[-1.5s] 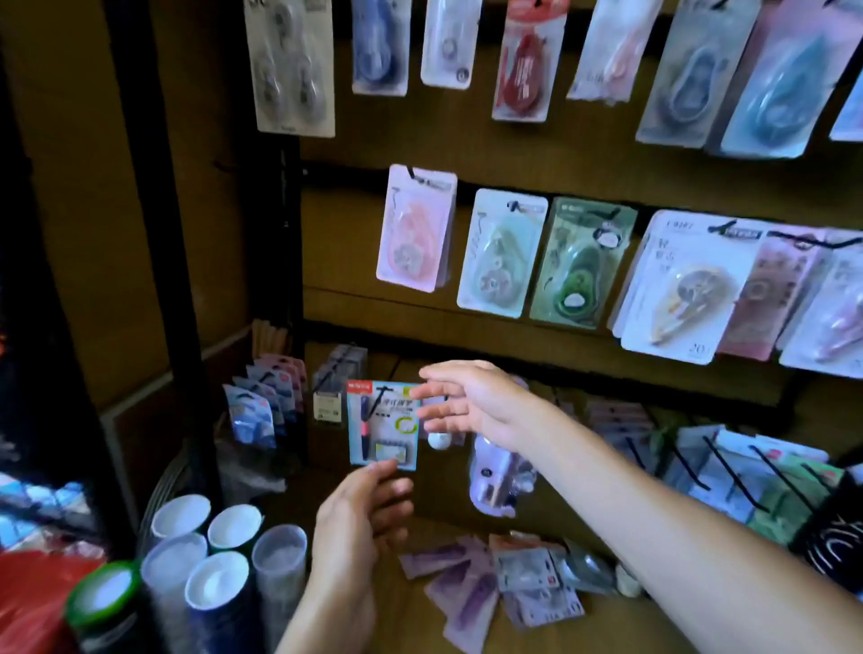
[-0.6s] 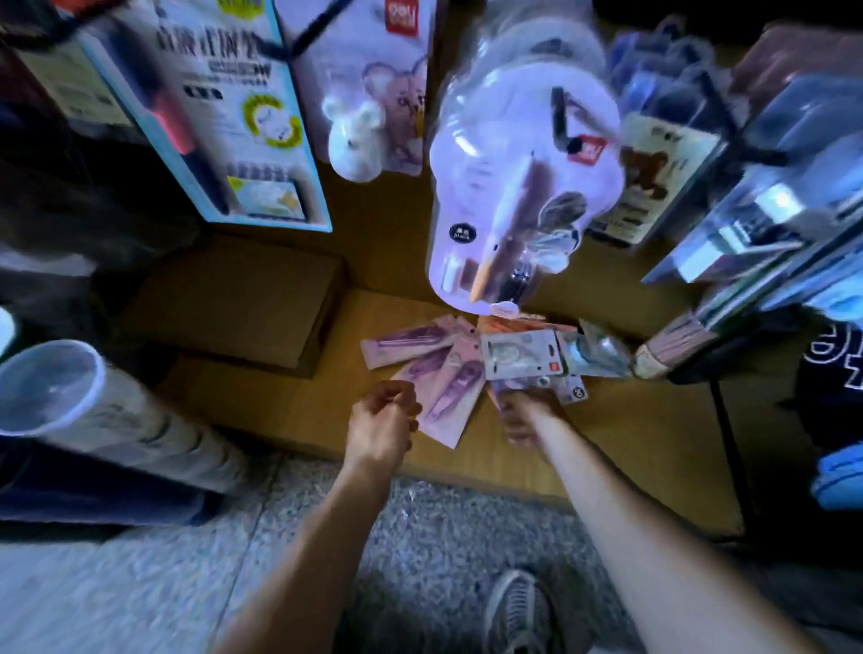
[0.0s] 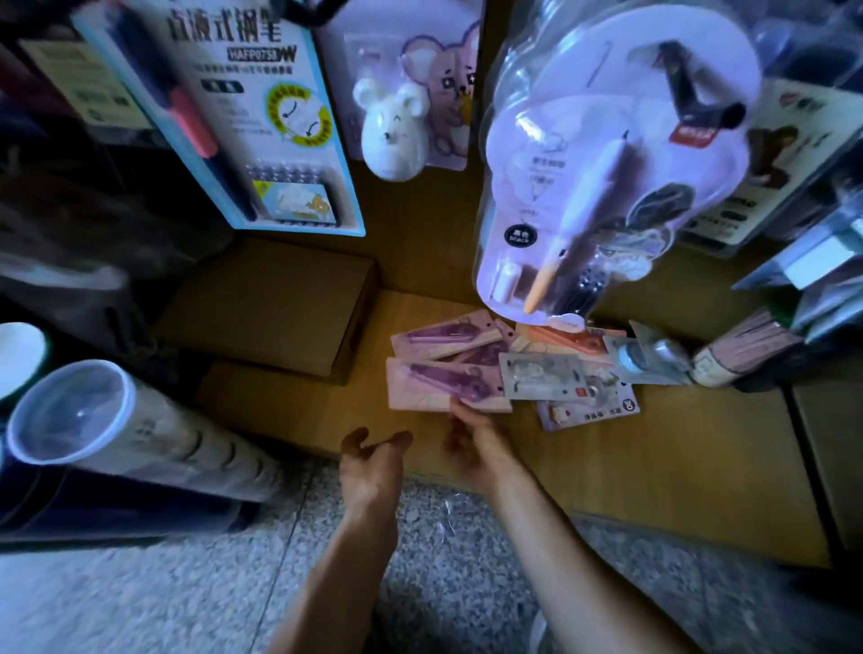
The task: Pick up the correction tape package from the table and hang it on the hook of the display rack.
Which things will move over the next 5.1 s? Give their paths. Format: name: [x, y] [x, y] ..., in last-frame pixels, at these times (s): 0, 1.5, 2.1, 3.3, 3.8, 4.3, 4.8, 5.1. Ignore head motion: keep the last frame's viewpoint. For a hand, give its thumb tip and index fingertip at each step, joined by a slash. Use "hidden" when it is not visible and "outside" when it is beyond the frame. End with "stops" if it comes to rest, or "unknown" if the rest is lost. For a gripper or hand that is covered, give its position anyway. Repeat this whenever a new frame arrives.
purple correction tape on pink card: [483, 353] [466, 425] hidden hidden hidden hidden hidden hidden
purple correction tape on pink card: [448, 384] [347, 489] hidden hidden hidden hidden hidden hidden
left hand: [406, 431]/[389, 428] [302, 426]/[318, 426] unknown
right hand: [437, 406]/[440, 414] [479, 436]/[476, 441] [448, 593]/[448, 447] unknown

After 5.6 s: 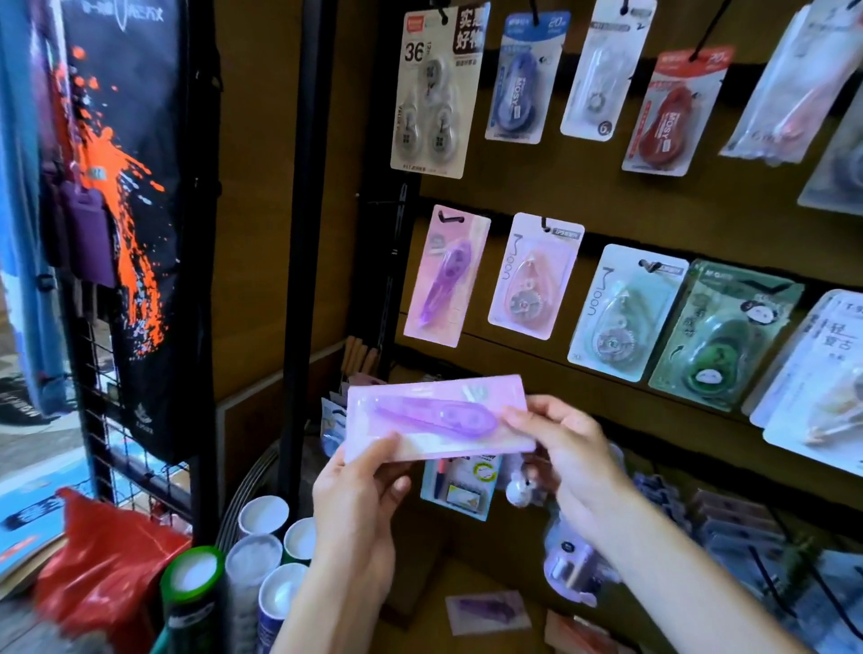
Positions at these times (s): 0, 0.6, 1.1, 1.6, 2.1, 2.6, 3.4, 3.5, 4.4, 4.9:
purple correction tape on pink card: [438, 418] [467, 349] [407, 275] [424, 278] [466, 272] stops
purple correction tape on pink card: [488, 612] [488, 612] [488, 612] [488, 612] [488, 612] [488, 612] [461, 650] [460, 652] [495, 512] [424, 284]
left hand: [402, 440]/[400, 423] [402, 441]/[410, 428] [327, 425]/[360, 421] [321, 429]/[351, 422] [387, 452]/[401, 444] [430, 651]/[424, 632] outside/[429, 643] [435, 646]/[426, 630] [469, 531]/[489, 527] [384, 484]/[385, 458]
right hand: [505, 415]/[506, 408] [452, 349]/[452, 347] [404, 266]/[407, 266] [423, 266]/[430, 285] [482, 467]/[468, 476] outside outside/[465, 642] outside/[461, 647] [514, 526]/[514, 516] [447, 301]/[452, 302]

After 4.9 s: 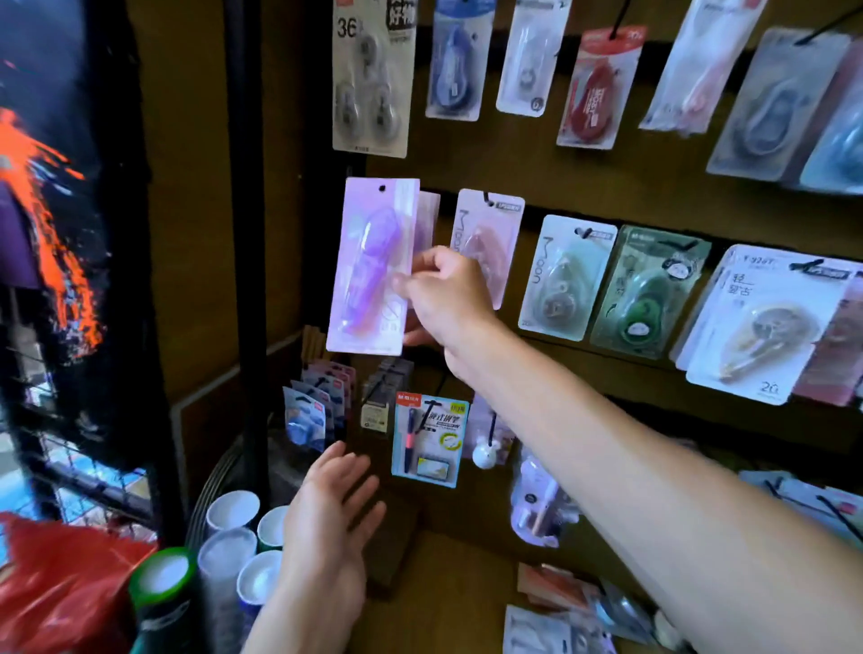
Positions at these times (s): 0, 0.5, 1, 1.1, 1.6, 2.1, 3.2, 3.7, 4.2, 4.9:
purple correction tape on pink card: [374, 266] [369, 265] [392, 253] [397, 252] stops
white correction tape package: [537, 631] [537, 631] [537, 631] [537, 631] [537, 631] [541, 634] [576, 629] [552, 545] [525, 481] [324, 241]
left hand: [350, 461]/[349, 438] [325, 462]/[321, 436] [382, 483]/[381, 452] [392, 484]/[389, 454] [438, 553]/[425, 516] outside [474, 622]/[470, 576] [509, 583]/[514, 578] [500, 524]/[513, 521] [322, 445]/[339, 434]
right hand: [397, 280]/[401, 280] [389, 280]/[393, 279] [407, 287]/[412, 287] [409, 300]/[413, 303] [532, 582]/[533, 579] outside/[567, 634] [565, 613]/[585, 613] [559, 503]/[554, 494] [540, 512]/[531, 485] [351, 258]/[348, 264]

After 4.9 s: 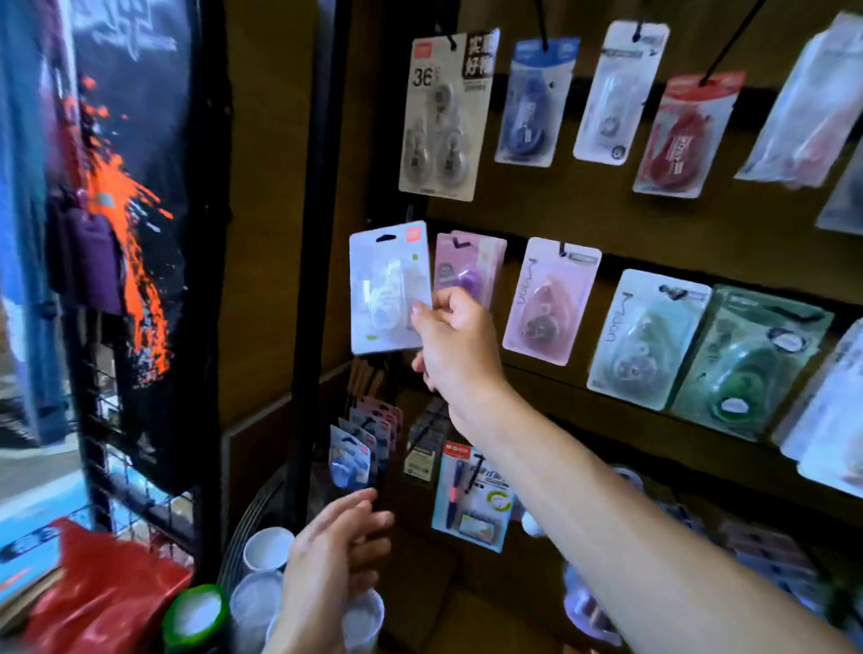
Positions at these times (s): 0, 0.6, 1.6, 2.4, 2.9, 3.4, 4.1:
white correction tape package: [391, 287] [367, 270] hidden hidden hidden [438, 318] hidden
left hand: [369, 499]/[387, 487] [379, 491]/[394, 480] outside outside outside outside outside
right hand: [414, 304]/[410, 309] [388, 292]/[386, 296] outside outside outside outside outside

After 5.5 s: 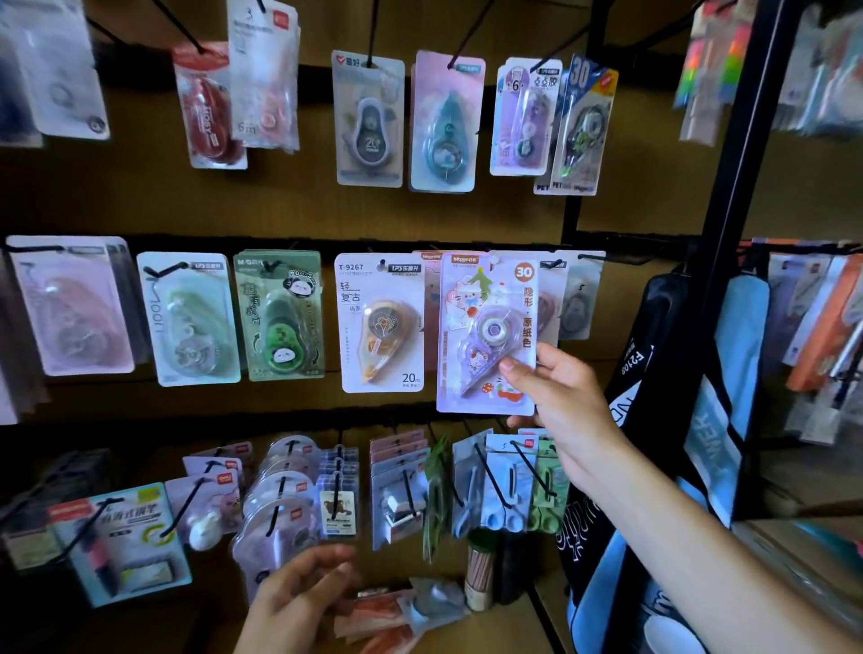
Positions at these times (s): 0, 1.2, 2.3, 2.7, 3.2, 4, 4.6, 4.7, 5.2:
lavender cartoon correction tape package: [487, 333] [493, 383] [461, 321] [473, 324] stops
orange correction tape package: [371, 614] [371, 614] [371, 614] [371, 614] [371, 614] [364, 606] [343, 644] outside outside
orange correction tape package: [388, 642] [388, 642] [388, 642] [388, 642] [388, 642] [388, 642] [388, 642] [388, 642] outside
left hand: [355, 565]/[362, 548] [373, 584]/[379, 570] [385, 608]/[392, 587] [355, 602]/[361, 587] outside outside outside stops
right hand: [502, 362]/[496, 352] [518, 407]/[503, 408] [485, 335]/[474, 341] [466, 452]/[463, 459] outside [361, 636]/[361, 599] outside/[367, 645] outside outside

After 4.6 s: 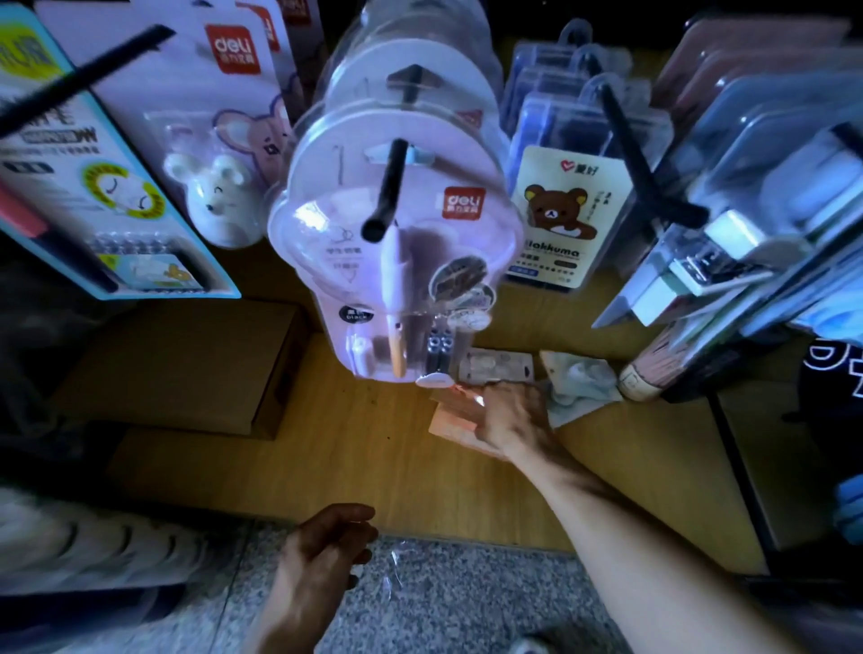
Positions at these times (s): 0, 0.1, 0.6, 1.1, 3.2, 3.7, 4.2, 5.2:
orange correction tape package: [465, 402] [456, 411] [440, 492] hidden hidden hidden hidden hidden
orange correction tape package: [458, 430] [458, 430] [420, 473] [339, 563] hidden hidden hidden hidden
left hand: [367, 520]/[378, 512] [369, 525]/[380, 517] [370, 535]/[386, 528] [311, 587]/[346, 579] unknown
right hand: [483, 416]/[491, 403] [469, 440]/[474, 417] [469, 485]/[468, 455] [370, 629]/[341, 627] unknown

